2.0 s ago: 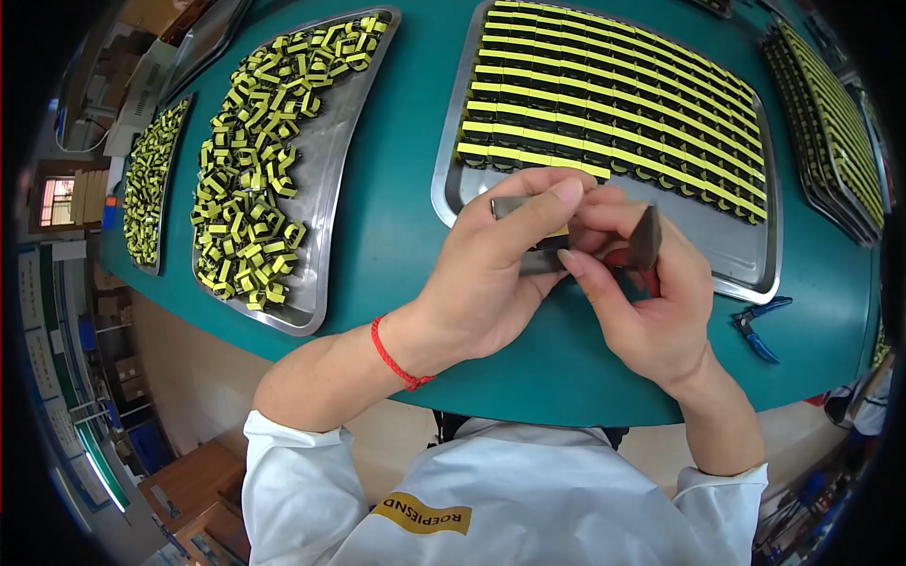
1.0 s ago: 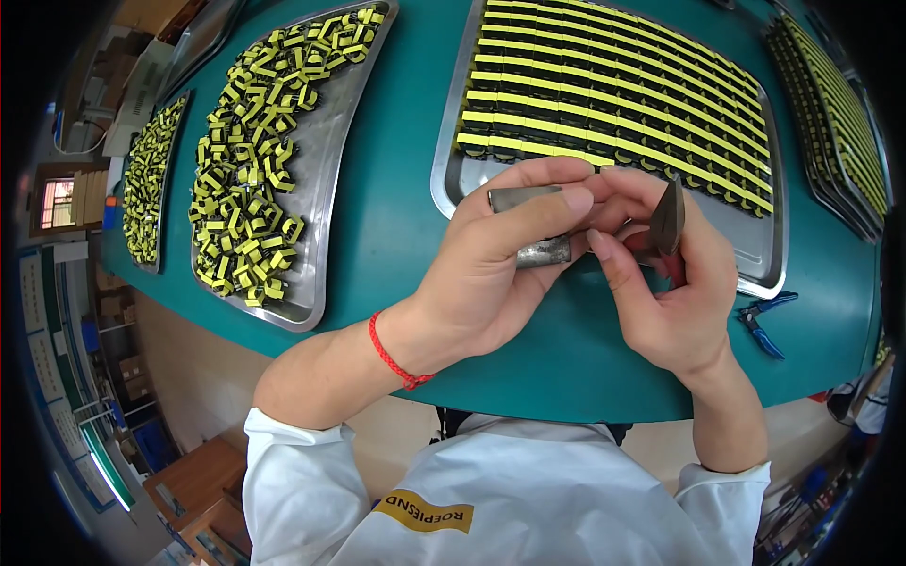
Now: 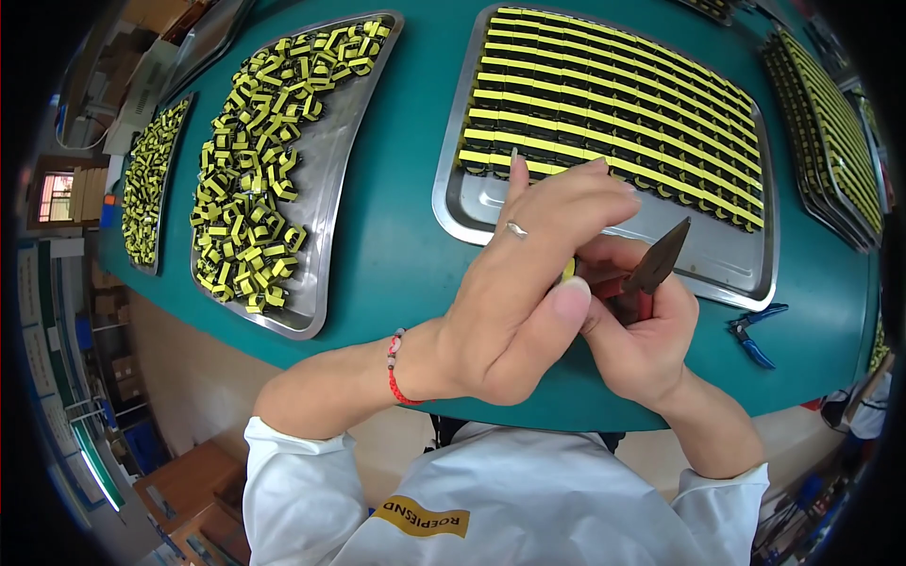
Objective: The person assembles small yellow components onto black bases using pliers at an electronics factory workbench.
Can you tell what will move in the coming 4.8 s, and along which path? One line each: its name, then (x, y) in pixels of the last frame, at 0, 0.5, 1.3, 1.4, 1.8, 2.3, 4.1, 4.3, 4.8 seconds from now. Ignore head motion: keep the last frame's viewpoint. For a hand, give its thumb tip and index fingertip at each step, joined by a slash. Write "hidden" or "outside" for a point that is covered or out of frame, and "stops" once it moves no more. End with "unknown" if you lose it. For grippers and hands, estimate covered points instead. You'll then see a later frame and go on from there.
red-handled needle-nose pliers: (644, 277) (638, 269) (718, 200) (707, 188) (640, 195) (627, 174) (648, 286) (635, 310) (617, 314)
flat square metal block: (548, 257) (572, 266) (470, 176) hidden hidden hidden (525, 220) (518, 217) (530, 274)
yellow-taped black component: (569, 270) (608, 237) (659, 191) (649, 190) (622, 196) hidden (621, 193) stops
yellow-taped black component: hidden hidden hidden hidden hidden hidden (575, 201) (578, 200) (595, 228)
left hand: (574, 281)/(609, 185) (596, 291)/(607, 164) (527, 148)/(526, 129) (545, 179)/(541, 154) (539, 196)/(541, 170) (539, 186)/(535, 157) (608, 221)/(605, 164) (583, 224)/(587, 159) (576, 216)/(635, 190)
right hand: (564, 303)/(574, 246) (581, 285)/(574, 241) (654, 215)/(667, 170) (641, 216)/(656, 173) (626, 210)/(638, 190) (618, 199)/(635, 184) (641, 364)/(609, 324) (640, 383)/(598, 349) (627, 393)/(592, 372)

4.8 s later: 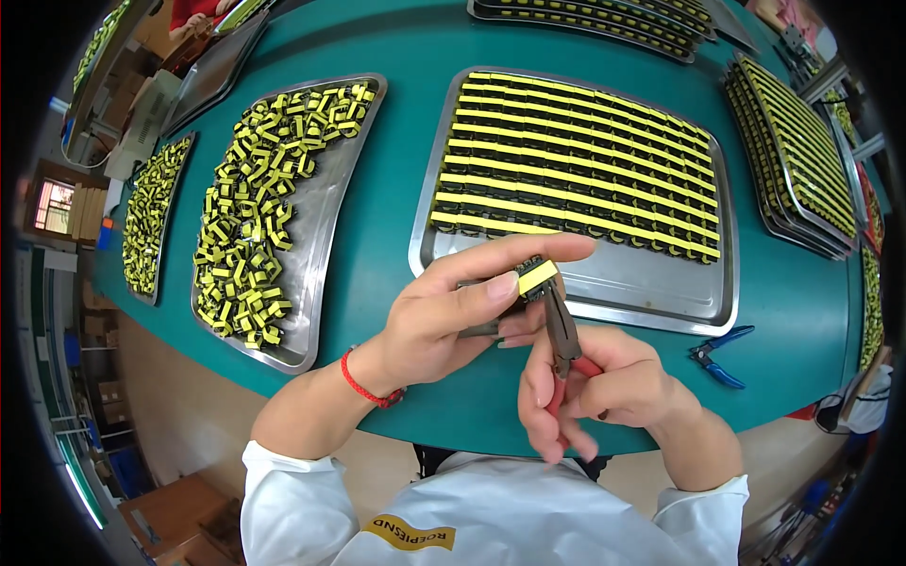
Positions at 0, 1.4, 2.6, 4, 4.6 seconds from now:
red-handled needle-nose pliers: (565, 348) (554, 331) (593, 316) (589, 329) (612, 289)
flat square metal block: (481, 317) (483, 297) (493, 301) (520, 284) (496, 288)
yellow-taped black component: (535, 277) (528, 266) (536, 289) (533, 310) (525, 302)
left hand: (511, 270)/(576, 241) (515, 278)/(537, 246) (548, 299)/(546, 272) (493, 275)/(577, 254) (527, 245)/(549, 229)
right hand: (579, 416)/(543, 398) (562, 395)/(531, 373) (531, 315)/(563, 276) (529, 334)/(540, 291) (560, 293)/(560, 250)

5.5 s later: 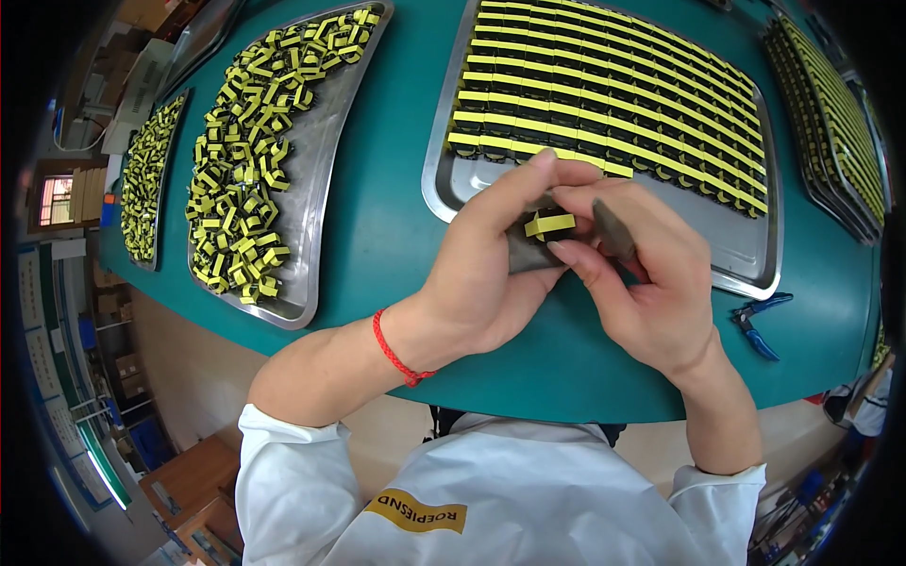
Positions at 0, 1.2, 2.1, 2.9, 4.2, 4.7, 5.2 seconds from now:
red-handled needle-nose pliers: (617, 238) (661, 222) (646, 264) (636, 276) (653, 182) (620, 167) (624, 161)
flat square metal block: (529, 241) (529, 226) hidden (537, 257) (507, 206) hidden hidden
yellow-taped black component: (549, 225) hidden hidden hidden (638, 193) hidden hidden
left hand: (538, 155)/(601, 174) (559, 176)/(588, 160) (599, 287)/(631, 163) (579, 232)/(620, 175) (566, 183)/(554, 214) (681, 382)/(661, 388) unknown
right hand: (573, 246)/(569, 199) (586, 232)/(591, 191) (578, 276)/(579, 222) (560, 276)/(571, 235) (643, 209)/(661, 194) (626, 189)/(643, 185) (627, 188)/(645, 175)

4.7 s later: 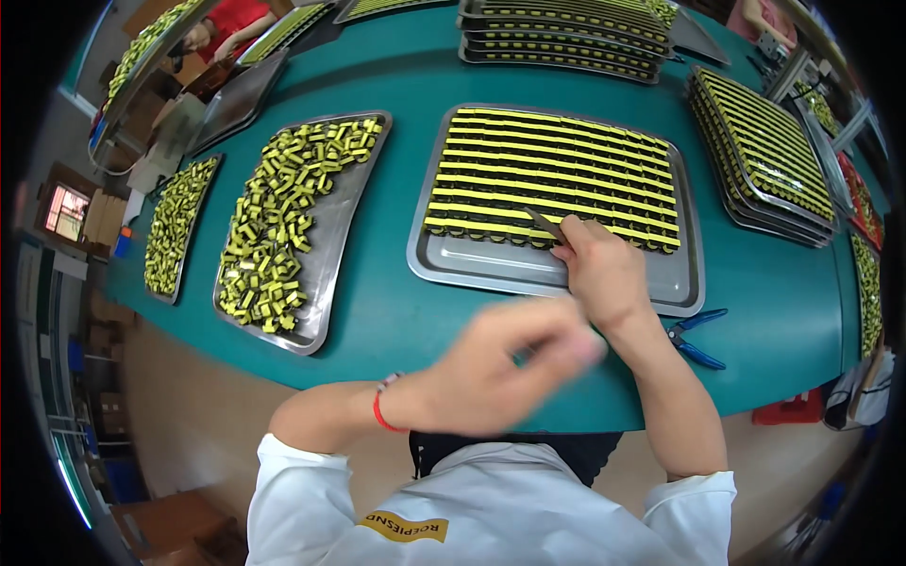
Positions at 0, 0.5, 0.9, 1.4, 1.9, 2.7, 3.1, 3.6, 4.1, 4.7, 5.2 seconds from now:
red-handled needle-nose pliers: (556, 232) (560, 227) (563, 226) (556, 222) (607, 220) (643, 208) (628, 207) (561, 306) (556, 299) (548, 305) (541, 312)
flat square metal block: hidden hidden hidden hidden (468, 197) hidden hidden (488, 259) (474, 247) (485, 277) (484, 280)
yellow-taped black component: hidden hidden hidden hidden (480, 158) (557, 209) (545, 196) (524, 236) (513, 225) (507, 240) (509, 250)
right hand: (562, 248)/(575, 244) (564, 248)/(577, 236) (567, 250)/(579, 236) (563, 248)/(575, 233) (577, 252)/(576, 216) (633, 229)/(619, 190) (613, 237)/(597, 194) (558, 362)/(531, 331) (561, 360)/(524, 332) (558, 368)/(515, 342) (557, 371)/(502, 344)

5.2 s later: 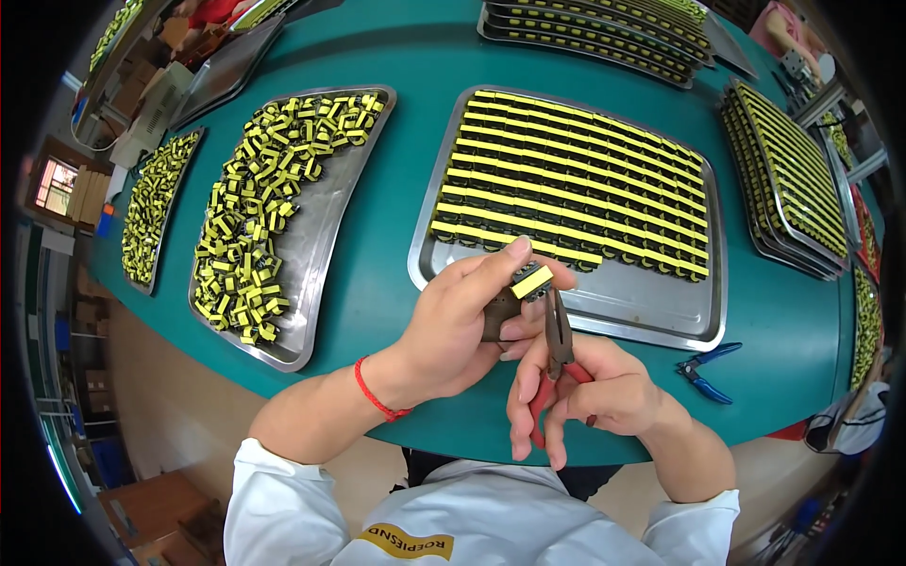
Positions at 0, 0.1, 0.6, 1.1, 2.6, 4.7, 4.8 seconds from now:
red-handled needle-nose pliers: (559, 351) (558, 352) (555, 348) (567, 338) (563, 345) (616, 347) (567, 362)
flat square metal block: (498, 316) (499, 315) (508, 314) (489, 309) (478, 295) (481, 287) (486, 294)
yellow-taped black component: (531, 282) (530, 282) (534, 282) (548, 272) (537, 267) (529, 259) (535, 264)
left hand: (516, 234)/(568, 282) (514, 230)/(564, 284) (517, 237)/(558, 281) (523, 292)/(557, 244) (531, 284)/(540, 249) (536, 278)/(533, 239) (542, 283)/(535, 238)
right hand: (571, 415)/(514, 385) (571, 416)/(514, 387) (569, 414)/(530, 391) (575, 403)/(538, 380) (571, 405)/(536, 391) (583, 356)/(571, 324) (573, 394)/(535, 377)

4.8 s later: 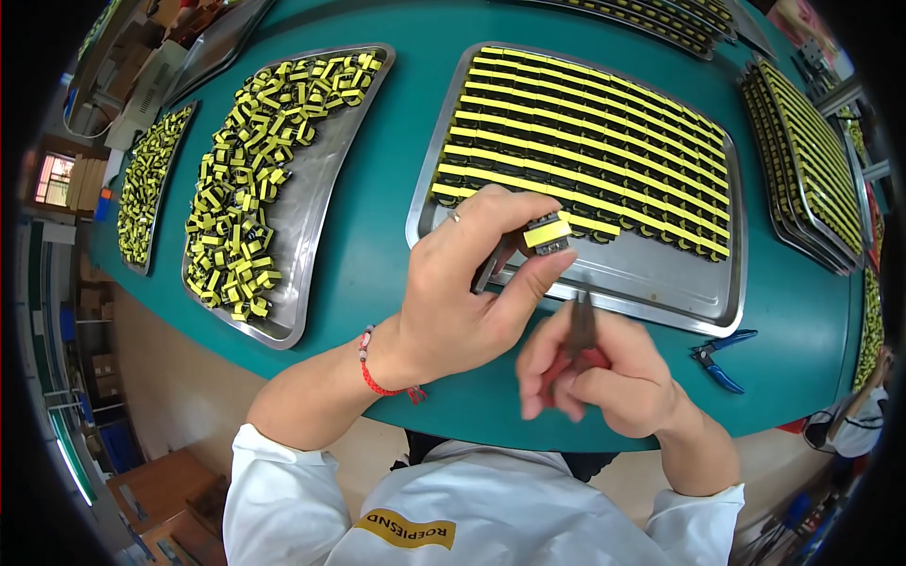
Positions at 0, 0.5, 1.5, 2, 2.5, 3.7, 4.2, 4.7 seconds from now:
red-handled needle-nose pliers: (579, 344) (566, 334) (624, 316) (623, 331) (611, 322) (606, 314) (578, 285) (626, 269)
flat square metal block: (491, 266) (497, 281) (511, 279) (504, 264) (537, 266) hidden (494, 275) hidden
yellow-taped black component: (546, 233) (553, 249) (562, 271) (557, 297) (544, 296) (549, 295) (515, 259) (557, 267)
left hand: (554, 254)/(548, 204) (543, 263)/(559, 219) (580, 286)/(566, 254) (459, 175)/(569, 193) (504, 250)/(597, 230) (525, 249)/(588, 235) (496, 216)/(568, 209) (575, 247)/(602, 234)
right hand: (585, 379)/(544, 361) (574, 389)/(532, 372) (557, 307)/(597, 270) (550, 323)/(578, 275) (538, 321)/(559, 280) (532, 321)/(551, 279) (547, 267)/(577, 208) (554, 288)/(572, 235)

